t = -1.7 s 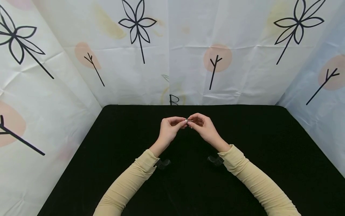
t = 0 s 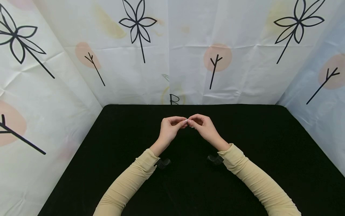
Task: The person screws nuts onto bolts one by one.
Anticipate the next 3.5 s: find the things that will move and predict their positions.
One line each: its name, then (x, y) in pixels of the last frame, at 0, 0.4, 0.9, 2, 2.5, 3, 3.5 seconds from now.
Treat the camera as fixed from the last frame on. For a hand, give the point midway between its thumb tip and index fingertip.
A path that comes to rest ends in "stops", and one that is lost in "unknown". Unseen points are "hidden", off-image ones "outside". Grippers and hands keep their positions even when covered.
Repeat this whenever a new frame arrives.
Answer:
small silver bolt: (187, 119) (187, 120) (187, 119) (188, 120) (192, 122) (197, 128) (196, 132)
small silver nut: (188, 119) (187, 120) (187, 119) (187, 120) (191, 122) (196, 128) (194, 132)
left hand: (186, 120) (186, 120) (185, 120) (186, 120) (189, 122) (194, 129) (193, 132)
right hand: (187, 121) (187, 121) (188, 121) (188, 121) (196, 121) (199, 129) (199, 131)

